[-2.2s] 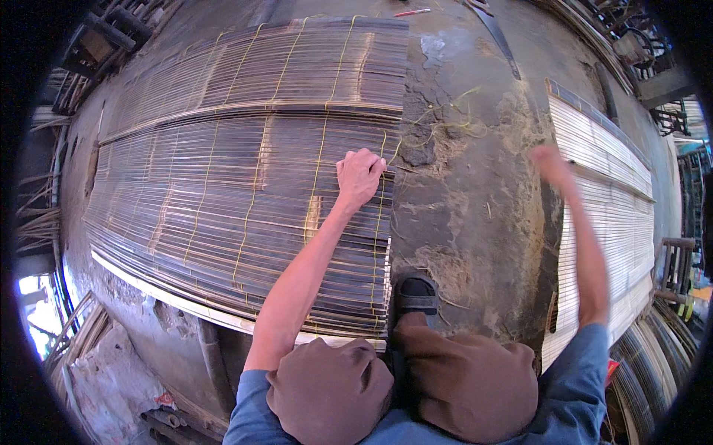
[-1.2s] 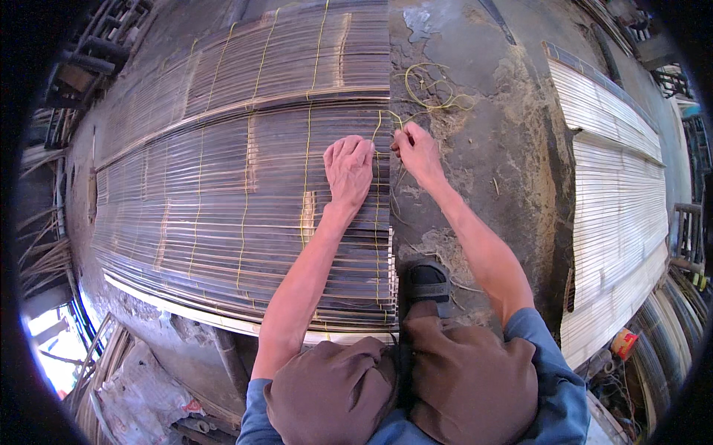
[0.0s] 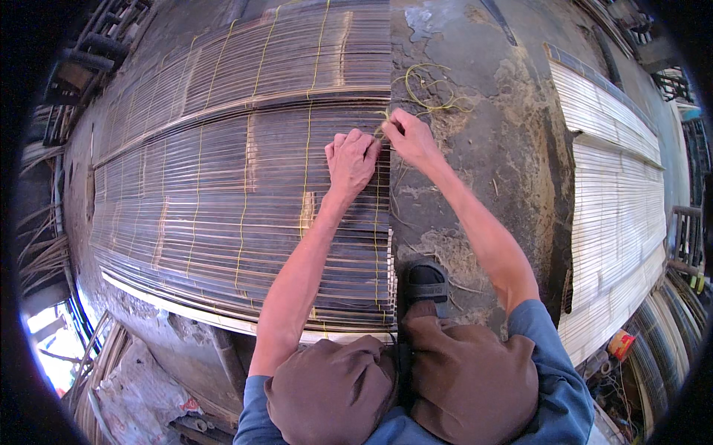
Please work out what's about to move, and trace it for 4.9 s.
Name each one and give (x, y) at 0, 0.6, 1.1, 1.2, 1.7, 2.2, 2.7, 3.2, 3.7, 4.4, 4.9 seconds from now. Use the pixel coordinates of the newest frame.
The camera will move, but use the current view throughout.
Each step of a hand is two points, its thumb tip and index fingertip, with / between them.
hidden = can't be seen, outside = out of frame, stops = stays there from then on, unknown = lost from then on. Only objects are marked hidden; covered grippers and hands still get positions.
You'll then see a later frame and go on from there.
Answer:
dark bamboo slat blind: (236, 172) (238, 170) (239, 170) (237, 171) (237, 172) (236, 168) (238, 168) (235, 168) (222, 191) (232, 165) (233, 172)
yellow string: (412, 102) (415, 92) (401, 89) (400, 90) (401, 85) (406, 94) (404, 84) (408, 92) (397, 166) (464, 140) (464, 156)
left hand: (377, 145)/(373, 145) (371, 136)/(371, 138) (375, 140)/(370, 142) (380, 142)/(371, 144) (381, 140)/(373, 139) (375, 144)/(371, 142) (372, 127)/(371, 131) (377, 131)/(375, 140) (376, 211)/(368, 220) (373, 211)/(365, 216) (376, 209)/(367, 214)
right hand: (385, 126)/(393, 128) (371, 104)/(376, 107) (373, 120)/(381, 124) (373, 117)/(385, 121) (385, 113)/(391, 115) (401, 124)/(403, 133) (385, 97)/(390, 106) (380, 178)/(387, 192) (401, 252)/(390, 257) (533, 83)/(533, 98) (598, 114)/(601, 111)

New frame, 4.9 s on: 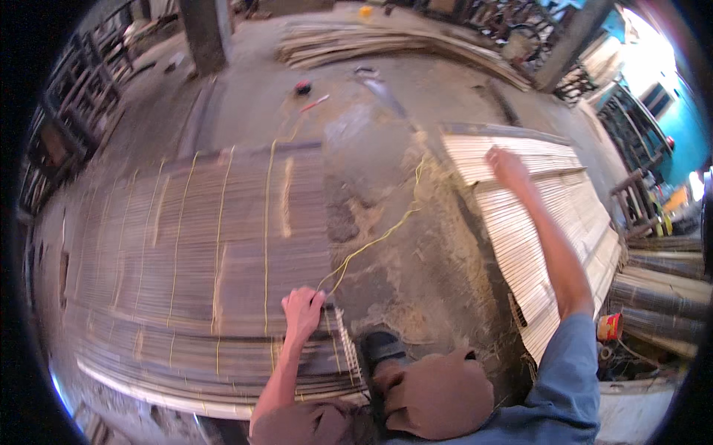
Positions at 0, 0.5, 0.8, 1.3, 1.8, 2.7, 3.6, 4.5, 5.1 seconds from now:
yellow string: (384, 236) (366, 253) (369, 246) (358, 253) (364, 251) (338, 236) stops
left hand: (324, 294)/(319, 300) (320, 295)/(317, 299) (317, 299)/(314, 302) (317, 297)/(315, 299) (318, 292)/(311, 296) (317, 291)/(317, 298) (314, 288)/(313, 291) (320, 290)/(315, 290) (316, 282)/(313, 283)
right hand: (484, 161)/(488, 157) (322, 289)/(315, 288) (316, 288)/(320, 288) (341, 290)/(346, 292) (341, 288)/(347, 293) (323, 281)/(318, 286) (332, 267)/(337, 274) (318, 267)/(327, 266) (333, 261)/(337, 267)

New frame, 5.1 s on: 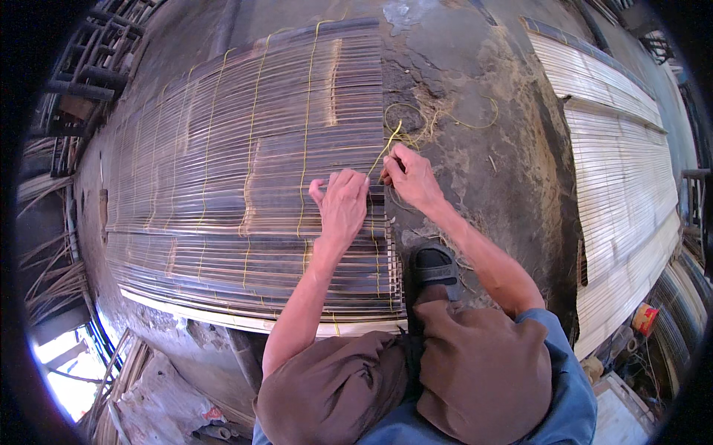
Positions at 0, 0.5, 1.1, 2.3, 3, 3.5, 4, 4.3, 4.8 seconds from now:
dark bamboo slat blind: (243, 178) (241, 178) (242, 175) (241, 179) (243, 177) (242, 176) (242, 178) (242, 177) (225, 170)
yellow string: (399, 133) (430, 112) (422, 121) (415, 120) (406, 123) stops
left hand: (365, 182)/(361, 183) (370, 180)/(368, 187) (370, 180)/(366, 187) (366, 173)/(363, 177) (372, 180)/(365, 183) (364, 168)/(359, 172) stops
right hand: (388, 159)/(392, 166) (473, 67)/(470, 61) (392, 181)/(387, 182) (373, 142)/(378, 150) (368, 155)/(379, 157) (391, 154)/(396, 162) (372, 156)/(364, 158) (364, 152)/(371, 152) (392, 154)/(397, 160)

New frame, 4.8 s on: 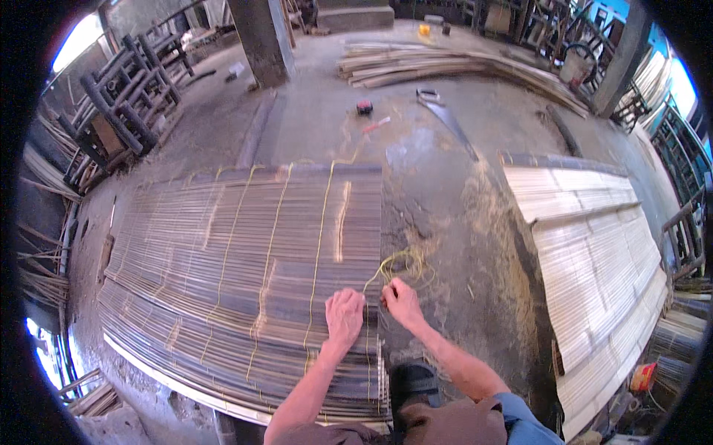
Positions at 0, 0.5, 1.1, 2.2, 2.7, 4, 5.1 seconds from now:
dark bamboo slat blind: (245, 278) (246, 280) (247, 280) (256, 286) stops
yellow string: (401, 263) (398, 259) (384, 252) (394, 271) (390, 266) (367, 247) (397, 249)
right hand: (386, 287)/(390, 292) (378, 276)/(383, 282) (368, 280)/(368, 285) (398, 279)/(397, 285) (392, 260)/(390, 268) (358, 201)/(361, 208) (366, 274)/(374, 279)

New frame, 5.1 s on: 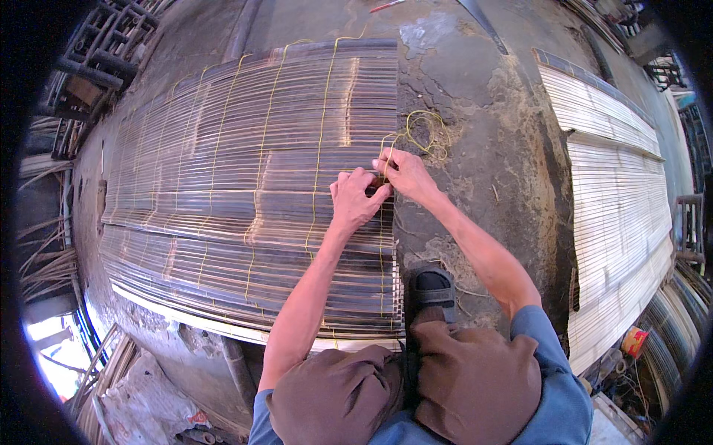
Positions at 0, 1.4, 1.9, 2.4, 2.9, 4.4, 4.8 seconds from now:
yellow string: (414, 133) (401, 144) (403, 123) (396, 124) (399, 123) (388, 129) (401, 137)
left hand: (381, 185)/(375, 187) (383, 180)/(379, 180) (376, 171)/(374, 173) (380, 173)/(375, 180) (381, 181)/(378, 180) (380, 168)/(374, 170) (379, 164)/(376, 166)
right hand: (377, 162)/(387, 167) (399, 170)/(408, 171) (390, 138)/(392, 145) (399, 151)/(384, 145) (381, 149)/(394, 151) (373, 156)/(377, 155) (404, 166)/(409, 169)

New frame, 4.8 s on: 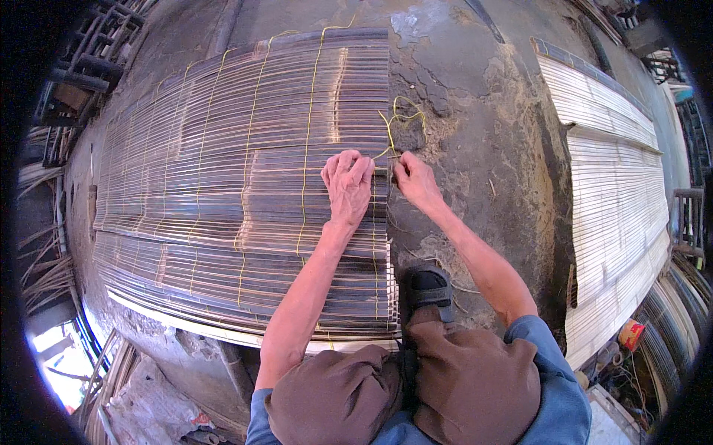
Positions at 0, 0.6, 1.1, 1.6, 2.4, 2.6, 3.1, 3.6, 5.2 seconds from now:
dark bamboo slat blind: (238, 187) (239, 187) (238, 185) (239, 187) (238, 187) (237, 189) (224, 204) (225, 216) (245, 218)
yellow string: (393, 131) (395, 115) (404, 121) (397, 116) (442, 91) (484, 90) (418, 126) (408, 185) (406, 184)
left hand: (371, 161)/(367, 162) (372, 158)/(369, 162) (377, 159)/(373, 158) (369, 155)/(367, 154) (374, 154)/(372, 156) (376, 152)/(374, 154) (382, 146)/(374, 151) (388, 228)/(379, 229) (369, 234)/(364, 237)
right hand: (396, 161)/(402, 164) (380, 139)/(374, 141) (395, 149)/(400, 153) (394, 131)/(399, 139) (510, 40)/(503, 32) (609, 28)/(612, 29) (374, 200)/(371, 205) (381, 293)/(382, 304) (402, 231)/(409, 237)

